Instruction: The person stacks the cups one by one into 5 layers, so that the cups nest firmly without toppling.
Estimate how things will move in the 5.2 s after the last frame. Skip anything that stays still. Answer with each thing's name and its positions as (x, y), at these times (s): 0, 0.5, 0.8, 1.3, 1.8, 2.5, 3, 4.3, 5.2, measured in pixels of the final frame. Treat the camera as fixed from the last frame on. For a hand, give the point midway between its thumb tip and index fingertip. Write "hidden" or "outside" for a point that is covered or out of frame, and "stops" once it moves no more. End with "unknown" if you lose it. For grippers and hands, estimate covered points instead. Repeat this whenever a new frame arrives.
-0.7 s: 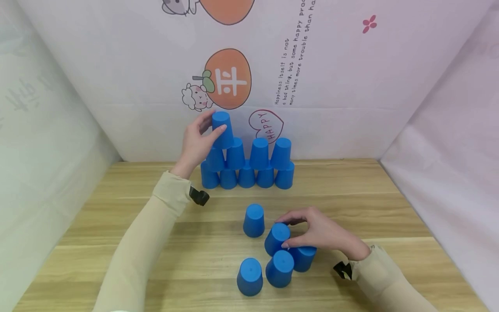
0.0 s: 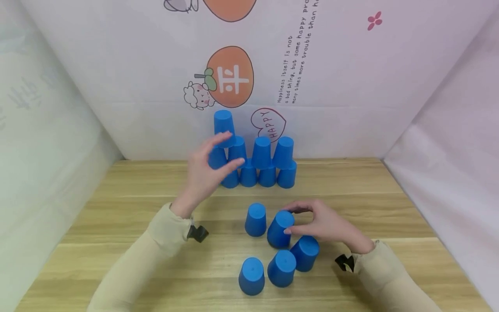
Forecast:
blue plastic cup: (281, 229) (285, 206) (284, 179) (283, 132) (277, 127) stops
blue plastic cup: (256, 219) (256, 219) (256, 221) (256, 220) (256, 220) (256, 221) (256, 221) (242, 107) (248, 126)
left hand: (242, 148) (267, 208) (267, 213) (267, 213) (266, 213) (266, 214) (266, 215) (246, 93) (257, 114)
right hand: (289, 220) (294, 197) (295, 171) (293, 120) (283, 113) (289, 119) (296, 165) (307, 246) unknown

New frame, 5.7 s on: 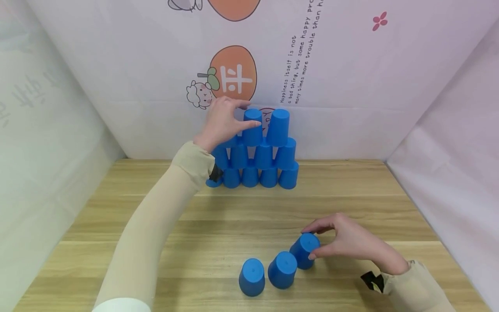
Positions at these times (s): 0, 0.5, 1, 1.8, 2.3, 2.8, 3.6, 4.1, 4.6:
blue plastic cup: (305, 250) (304, 250) (305, 250) (300, 218) (301, 186) (302, 129) (271, 92) (268, 95) (267, 95)
blue plastic cup: (252, 276) (252, 276) (252, 276) (252, 276) (252, 276) (252, 276) (252, 277) (252, 277) (249, 255)
left hand: (260, 112) (257, 117) (255, 181) (260, 247) (260, 262) (262, 275) (260, 279) (260, 279) (257, 258)
right hand: (311, 244) (308, 251) (307, 253) (304, 222) (303, 187) (303, 131) (276, 95) (274, 98) (275, 103)

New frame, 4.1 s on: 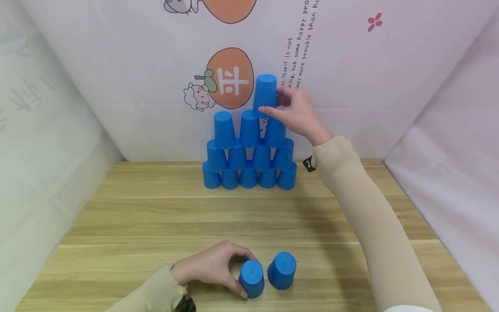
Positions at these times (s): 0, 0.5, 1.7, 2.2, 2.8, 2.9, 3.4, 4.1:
blue plastic cup: (251, 278) (248, 257) (237, 163) (228, 99) (230, 93) (232, 95) stops
blue plastic cup: (281, 270) (281, 270) (281, 270) (281, 270) (282, 271) (281, 271) (280, 263) (286, 155)
left hand: (259, 281) (256, 259) (245, 162) (234, 100) (233, 92) (235, 94) (237, 96) (237, 101)
right hand: (271, 99) (272, 104) (299, 159) (291, 236) (285, 268) (285, 270) (285, 264) (289, 155)

